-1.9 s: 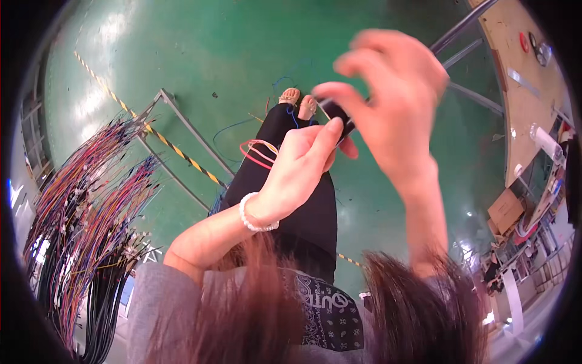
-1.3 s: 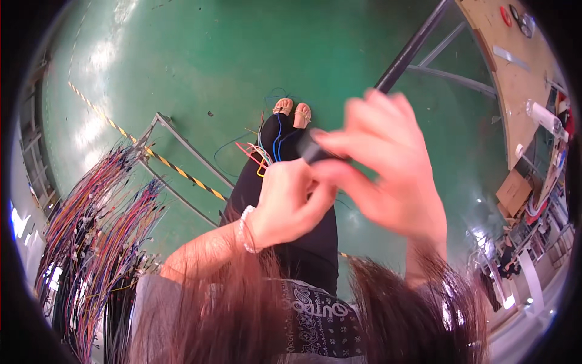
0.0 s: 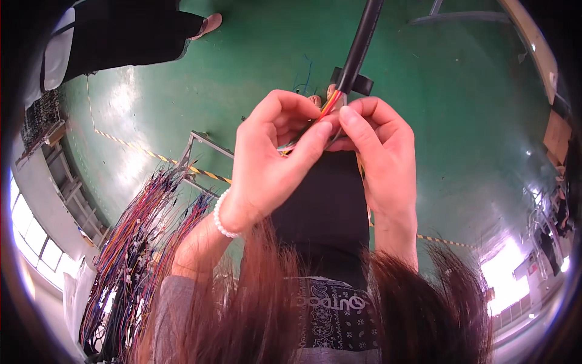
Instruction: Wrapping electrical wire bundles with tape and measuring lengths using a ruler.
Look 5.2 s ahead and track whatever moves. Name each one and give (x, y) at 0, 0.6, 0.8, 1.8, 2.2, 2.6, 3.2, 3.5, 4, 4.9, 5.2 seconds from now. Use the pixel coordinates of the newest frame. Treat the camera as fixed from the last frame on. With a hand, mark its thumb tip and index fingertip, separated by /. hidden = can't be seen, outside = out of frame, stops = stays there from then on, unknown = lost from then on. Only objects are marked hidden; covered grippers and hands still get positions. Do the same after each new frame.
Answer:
black-sleeved bundle of colored wires: (343, 89) (337, 88) (346, 91) (346, 86) (333, 86) (331, 91) (341, 87) (329, 76) (325, 72) (308, 74) (291, 89)
left hand: (325, 126)/(311, 110) (319, 117)/(314, 101) (321, 116)/(321, 109) (317, 111)/(317, 107) (316, 115)/(313, 110) (316, 130)/(310, 127) (266, 190)/(271, 189) (261, 162)/(269, 152) (298, 81)/(309, 71) (302, 74)/(310, 94) (290, 94)/(295, 115)
right hand: (346, 108)/(338, 112) (332, 110)/(332, 113) (341, 113)/(340, 118) (348, 110)/(342, 106) (332, 113)/(323, 101) (316, 122)/(320, 107) (372, 151)/(358, 167) (316, 177)/(304, 189) (302, 184)/(288, 192) (294, 180)/(280, 190) (299, 187)/(295, 173)

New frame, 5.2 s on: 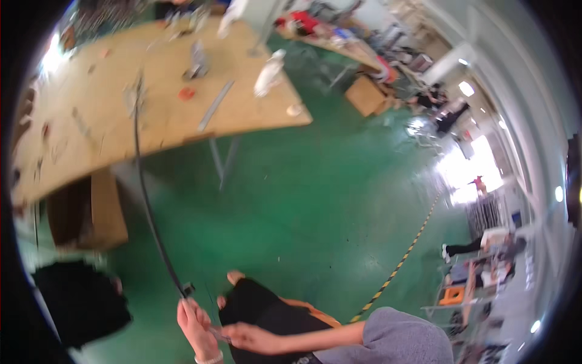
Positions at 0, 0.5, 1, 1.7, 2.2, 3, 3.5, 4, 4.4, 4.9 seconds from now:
black-sleeved bundle of colored wires: (185, 298) (195, 286) (197, 269) (202, 281) (206, 276) (193, 249) (208, 278) (208, 276) (203, 261) (215, 278)
black electrical tape roll: (188, 289) (202, 279) (197, 293) (211, 275) (198, 283) (204, 292) (226, 280) (202, 284) (210, 289) (233, 283)
left hand: (184, 300)/(194, 307) (193, 292)/(208, 292) (210, 291)/(211, 290) (197, 288)/(216, 294) (202, 284)/(221, 291) (222, 285)/(220, 287) (208, 288)/(223, 294) (202, 285)/(228, 295) (227, 285)/(226, 288) (212, 288)/(229, 295)
right hand: (234, 338)/(228, 335) (211, 284)/(197, 272) (200, 289)/(192, 285) (218, 279)/(210, 276) (196, 263)/(194, 254) (211, 291)/(200, 285) (227, 278)/(231, 275) (204, 269)/(210, 275) (209, 294)/(209, 285) (232, 287)/(232, 283)

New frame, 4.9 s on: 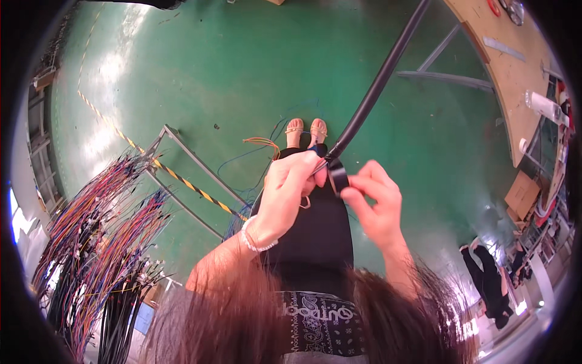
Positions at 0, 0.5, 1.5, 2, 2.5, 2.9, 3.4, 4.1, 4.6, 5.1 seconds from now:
black-sleeved bundle of colored wires: (334, 153) (335, 156) (346, 149) (343, 157) (346, 156) (338, 153) (342, 157) (333, 158) (330, 165) (328, 172)
black electrical tape roll: (338, 178) (317, 153) (307, 178) (333, 201) (326, 194) (298, 175) (284, 188) (283, 184) (280, 200) (305, 245)
left hand: (317, 158)/(320, 184) (312, 151)/(319, 194) (318, 195)/(315, 193) (305, 199)/(306, 202) (305, 203)/(305, 216) (297, 216)/(295, 222) (297, 222)/(293, 221) (279, 221)/(278, 232) (281, 234)/(280, 236) (285, 236)/(282, 235)
right hand: (338, 188)/(340, 179) (342, 163)/(322, 141) (319, 191)/(330, 176) (343, 211)/(323, 195) (334, 198)/(317, 190) (306, 177)/(314, 163) (297, 186)/(320, 172) (301, 190)/(297, 174) (286, 205)/(297, 188) (310, 252)/(309, 246)

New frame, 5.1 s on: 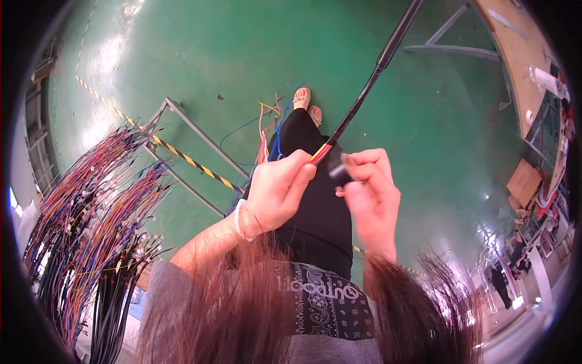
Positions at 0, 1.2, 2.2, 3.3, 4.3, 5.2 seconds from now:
black-sleeved bundle of colored wires: (362, 96) (372, 106) (337, 85) (329, 92) (323, 105) (329, 103)
black electrical tape roll: (341, 174) (344, 162) (304, 126) stops
steel ruler: (508, 25) (508, 25) (508, 25) (461, 59) (321, 148) (327, 169)
left hand: (313, 170)/(308, 172) (319, 172)/(308, 184) (298, 149)/(306, 153) (292, 136)/(300, 156) (298, 139)/(305, 153) (297, 157)/(304, 161)
right hand: (348, 181)/(343, 180) (354, 179)/(343, 165) (349, 106)/(351, 89) (433, 123)/(421, 106) (277, 209)/(278, 198) (282, 209)/(282, 200)

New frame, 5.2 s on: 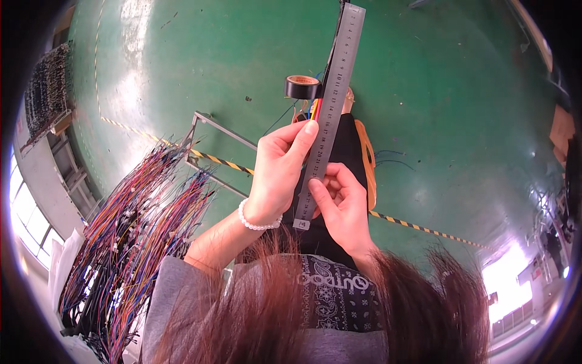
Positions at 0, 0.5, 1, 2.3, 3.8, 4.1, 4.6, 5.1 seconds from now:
black-sleeved bundle of colored wires: (330, 59) (333, 50) (321, 54) (332, 40) (334, 54) (346, 50) (331, 53) (241, 48)
black electrical tape roll: (303, 87) (303, 87) (303, 87) (301, 106) (299, 133) (288, 108) hidden hidden
steel ruler: (331, 114) (336, 103) hidden hidden hidden hidden hidden hidden
left hand: (312, 121)/(324, 127) (314, 115)/(325, 121) (292, 132)/(303, 141) (300, 121)/(312, 126) (310, 131)/(305, 128) (311, 134)/(313, 132) (301, 127)/(299, 129) (241, 111)/(242, 111)

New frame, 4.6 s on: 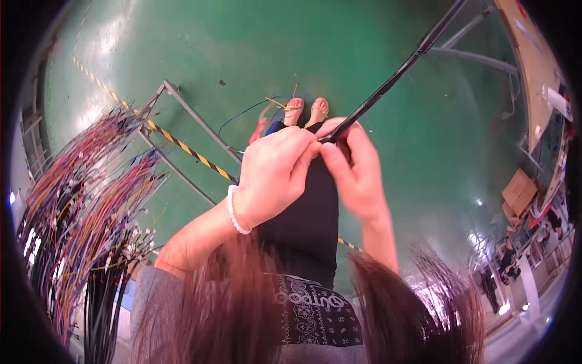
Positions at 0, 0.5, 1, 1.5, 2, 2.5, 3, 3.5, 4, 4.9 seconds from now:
black-sleeved bundle of colored wires: (382, 91) (268, 30) (279, 28) (361, 135) (385, 173) (380, 158) (369, 145) (369, 136) (358, 138) (356, 129)
black electrical tape roll: hidden hidden hidden (403, 154) (352, 191) (362, 200) (348, 197) (341, 192) (350, 181) (335, 180)
left hand: (317, 152)/(314, 153) (242, 102)/(241, 102) (273, 104)/(270, 120) (342, 167)/(353, 140) (362, 194)/(383, 168) (354, 182)/(374, 158) (344, 172)/(359, 143) (310, 184)/(312, 180) (305, 187)/(312, 188) (312, 169)/(309, 154)
right hand: (331, 148)/(328, 139) (338, 179)/(333, 182) (357, 142)/(352, 145) (407, 151)/(400, 148) (335, 189)/(340, 184) (348, 198)/(352, 198) (332, 196)/(342, 195) (326, 188)/(335, 187) (339, 179)/(345, 182) (317, 178)/(326, 179)

